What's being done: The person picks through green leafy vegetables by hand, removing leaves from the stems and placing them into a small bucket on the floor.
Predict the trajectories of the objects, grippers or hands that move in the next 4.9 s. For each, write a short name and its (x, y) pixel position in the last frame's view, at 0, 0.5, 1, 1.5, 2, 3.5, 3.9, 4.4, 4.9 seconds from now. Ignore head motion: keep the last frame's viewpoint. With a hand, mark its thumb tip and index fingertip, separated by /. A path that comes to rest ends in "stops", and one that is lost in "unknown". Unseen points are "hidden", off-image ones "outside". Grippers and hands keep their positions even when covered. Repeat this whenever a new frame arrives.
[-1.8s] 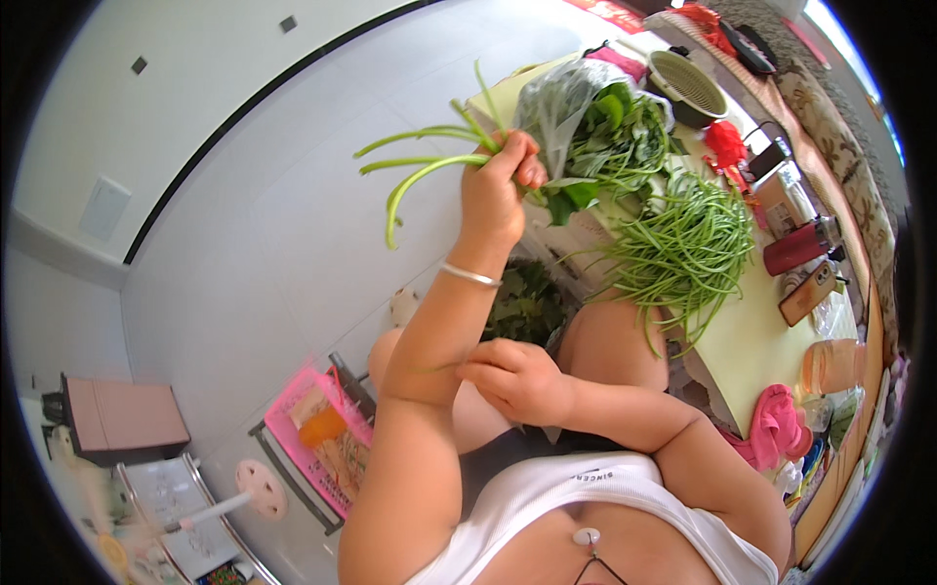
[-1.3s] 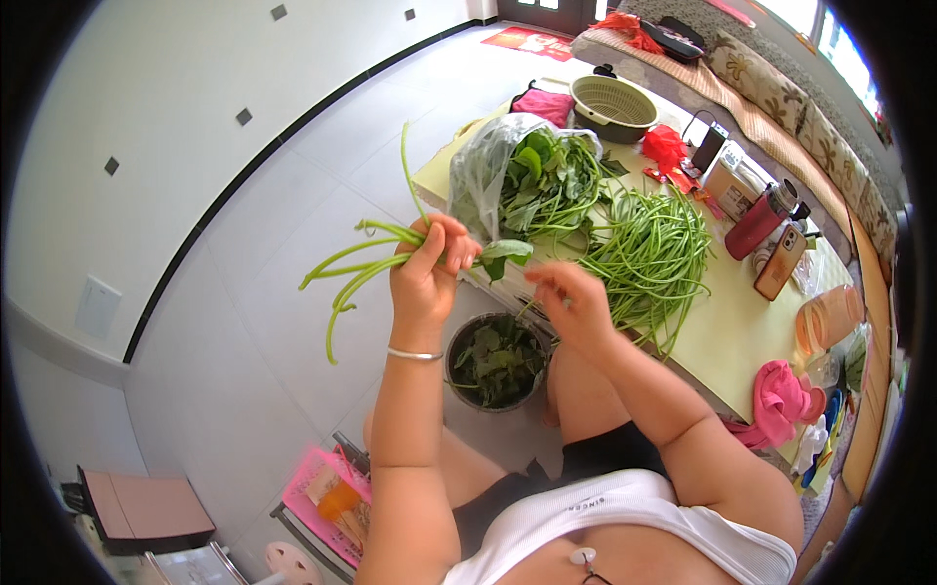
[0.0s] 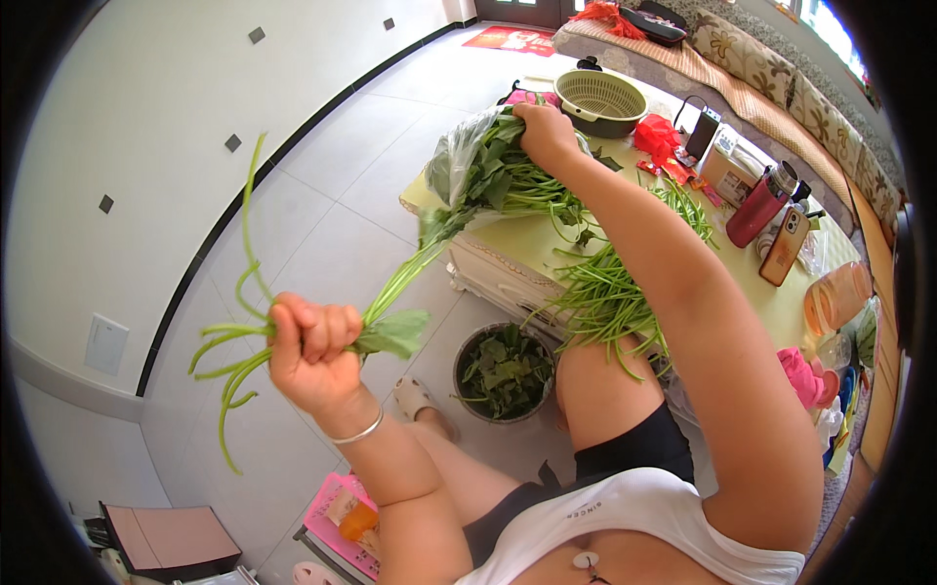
small bunch of green stems: (293, 333) (339, 348) (473, 329) (486, 322) (445, 323) (504, 331) (493, 333) (418, 318) (428, 314)
left hand: (266, 310)/(302, 326) (334, 326)/(366, 336) (500, 325)/(504, 340) (513, 316)/(511, 329) (472, 317)/(470, 335) (508, 348)/(506, 352) (501, 346)/(500, 351) (428, 296)/(441, 305) (420, 288)/(436, 296)
right hand: (528, 127)/(515, 118) (524, 205)/(511, 186) (506, 292)/(500, 287) (526, 283)/(522, 272) (524, 287)/(519, 298) (549, 265)/(539, 264) (564, 251)/(553, 248) (485, 330)/(487, 313) (486, 326)/(489, 317)

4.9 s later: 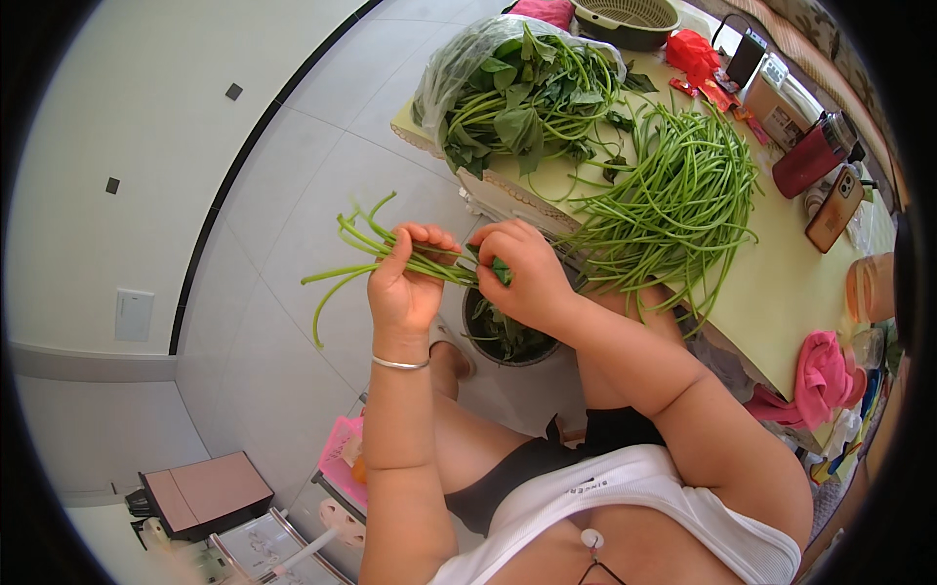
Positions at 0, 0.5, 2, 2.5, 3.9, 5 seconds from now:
small bunch of green stems: (411, 259) (408, 266) (366, 280) (326, 286) (330, 291) (308, 331)
left hand: (400, 230)/(420, 237) (401, 230)/(424, 247) (300, 251)/(308, 255) (256, 281)/(261, 283) (242, 282)/(251, 284) (212, 311)/(221, 322)
right hand: (483, 270)/(486, 260) (477, 271)/(474, 265) (469, 288)/(465, 296) (489, 277)/(478, 280) (501, 230)/(498, 239) (462, 280)/(454, 270)

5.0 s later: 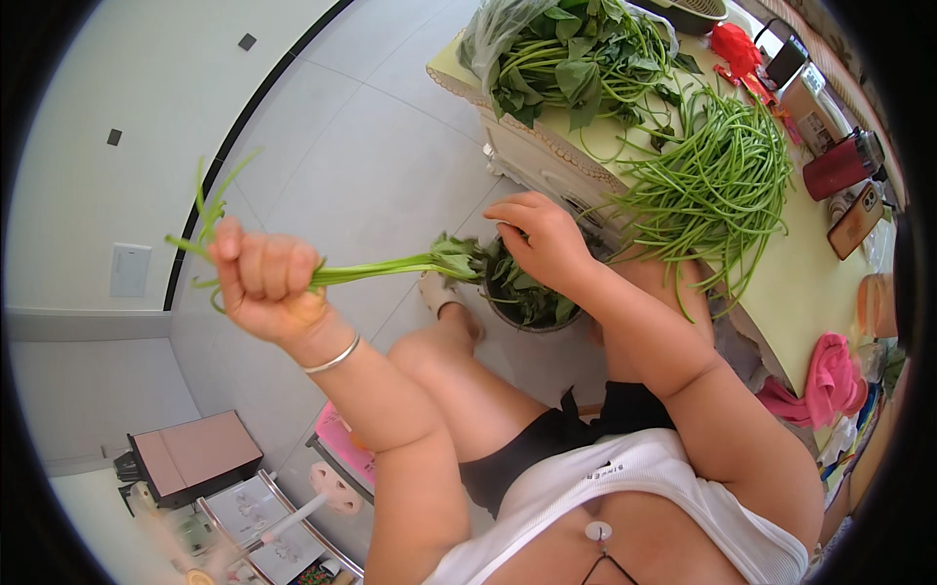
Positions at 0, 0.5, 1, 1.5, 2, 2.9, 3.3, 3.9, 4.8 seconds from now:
small bunch of green stems: (329, 273) (379, 242) (316, 243) (331, 218) (347, 237) (332, 239) (352, 254) (312, 254) (780, 116)
left hand: (214, 246)/(225, 258) (304, 186)/(323, 203) (213, 246)/(217, 253) (241, 230)/(243, 231) (239, 230)/(244, 234) (221, 245)/(226, 251) (240, 242)/(255, 242) (303, 219)/(334, 222) (801, 122)/(787, 121)
right hand: (498, 233)/(490, 222) (503, 225)/(498, 222) (517, 240)/(511, 234) (476, 247)/(462, 235) (495, 224)/(489, 224) (477, 255)/(472, 259) (491, 239)/(491, 240) (531, 269)/(528, 265) (480, 250)/(467, 240)

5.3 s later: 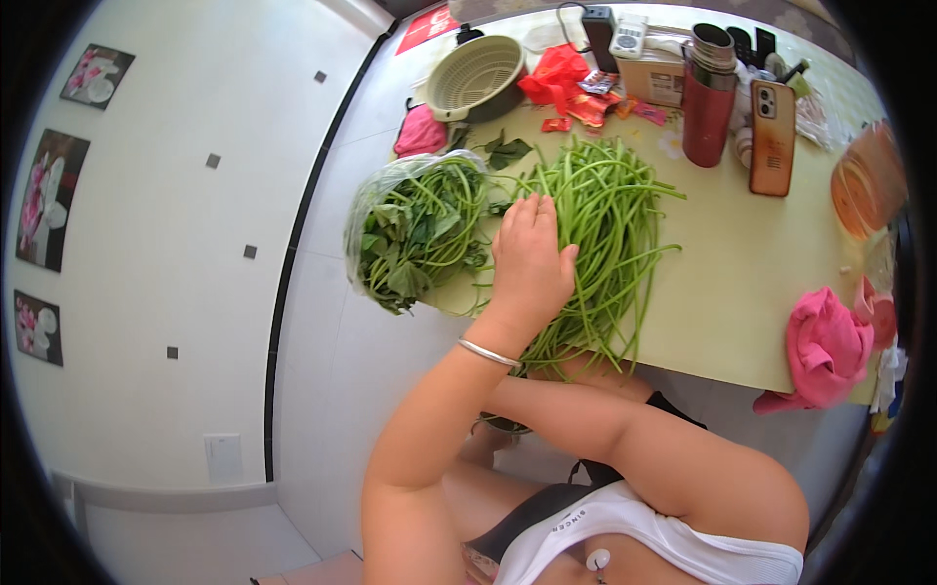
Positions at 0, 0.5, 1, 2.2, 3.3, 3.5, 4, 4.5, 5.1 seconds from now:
translucent plastic bag: (369, 197) (369, 197) (371, 203) (366, 218) (342, 259) (342, 259) (342, 259) (357, 270) (411, 289)
large bundle of leafy greens: (420, 230) (420, 230) (428, 226) (421, 240) (417, 253) (420, 251) (412, 245) (414, 270) (402, 245)
left hand: (560, 240)/(545, 199) (381, 266)/(377, 259) (382, 276)/(373, 273) (423, 328)/(375, 299) (421, 315)/(376, 288) (425, 314)/(380, 286) (419, 318)/(380, 294) (376, 307)/(373, 308) (399, 303)/(403, 305)
right hand: (450, 401)/(435, 395) (458, 405)/(460, 401) (462, 404)/(464, 402) (439, 379)/(438, 371) (415, 257)/(405, 256) (421, 257)/(406, 241) (427, 256)/(398, 249) (441, 273)/(412, 280) (432, 199)/(403, 200)

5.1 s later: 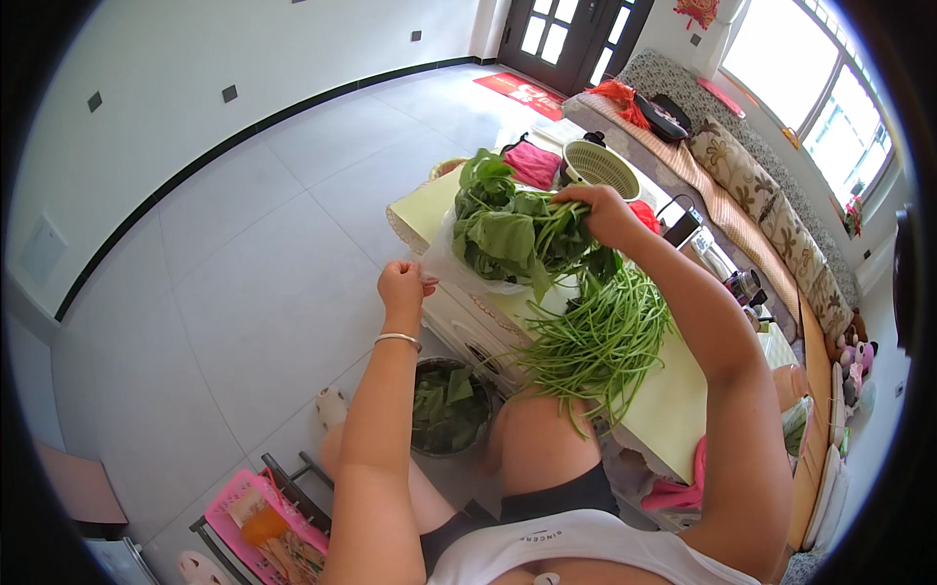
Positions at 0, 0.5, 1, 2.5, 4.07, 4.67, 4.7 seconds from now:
translucent plastic bag: (448, 260) (460, 258) (446, 229) (479, 182) (435, 208) stops
large bundle of leafy greens: (521, 227) (501, 205) (503, 185) (555, 205) stops
left hand: (418, 262)/(419, 267) (454, 245)/(426, 218) (465, 251)/(427, 213) (488, 276)/(496, 212) (475, 281)/(474, 246) (455, 309)/(456, 303) (456, 309)/(456, 303)
right hand: (573, 222)/(553, 201) (528, 197)/(514, 175) (517, 146)/(509, 142) (509, 262)/(480, 245) (514, 280)/(514, 274) (563, 257)/(560, 245) (554, 258)/(552, 246)

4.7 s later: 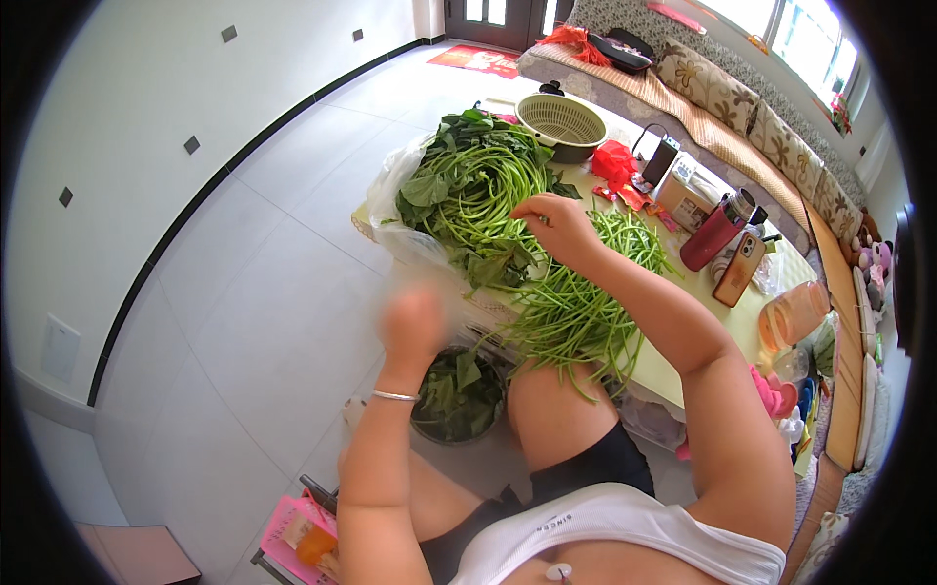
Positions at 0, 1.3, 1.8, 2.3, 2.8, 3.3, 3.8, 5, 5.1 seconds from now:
short leafy sprig: hidden (451, 313) (453, 337) (398, 318) hidden hidden hidden hidden hidden
left hand: (434, 300)/(433, 294) (436, 321)/(450, 326) (440, 348)/(449, 351) (390, 338)/(398, 340) (442, 376)/(438, 376) (426, 320)/(417, 321) (446, 298)/(443, 302) (426, 301)/(424, 299) (425, 298)/(424, 295)
right hand: (519, 226)/(515, 214) (470, 330)/(457, 326) (463, 335)/(456, 337) (446, 364)/(446, 369) (458, 339)/(457, 340) (462, 328)/(454, 323) (545, 218)/(542, 206) (529, 200)/(526, 192) (527, 187)/(523, 179)

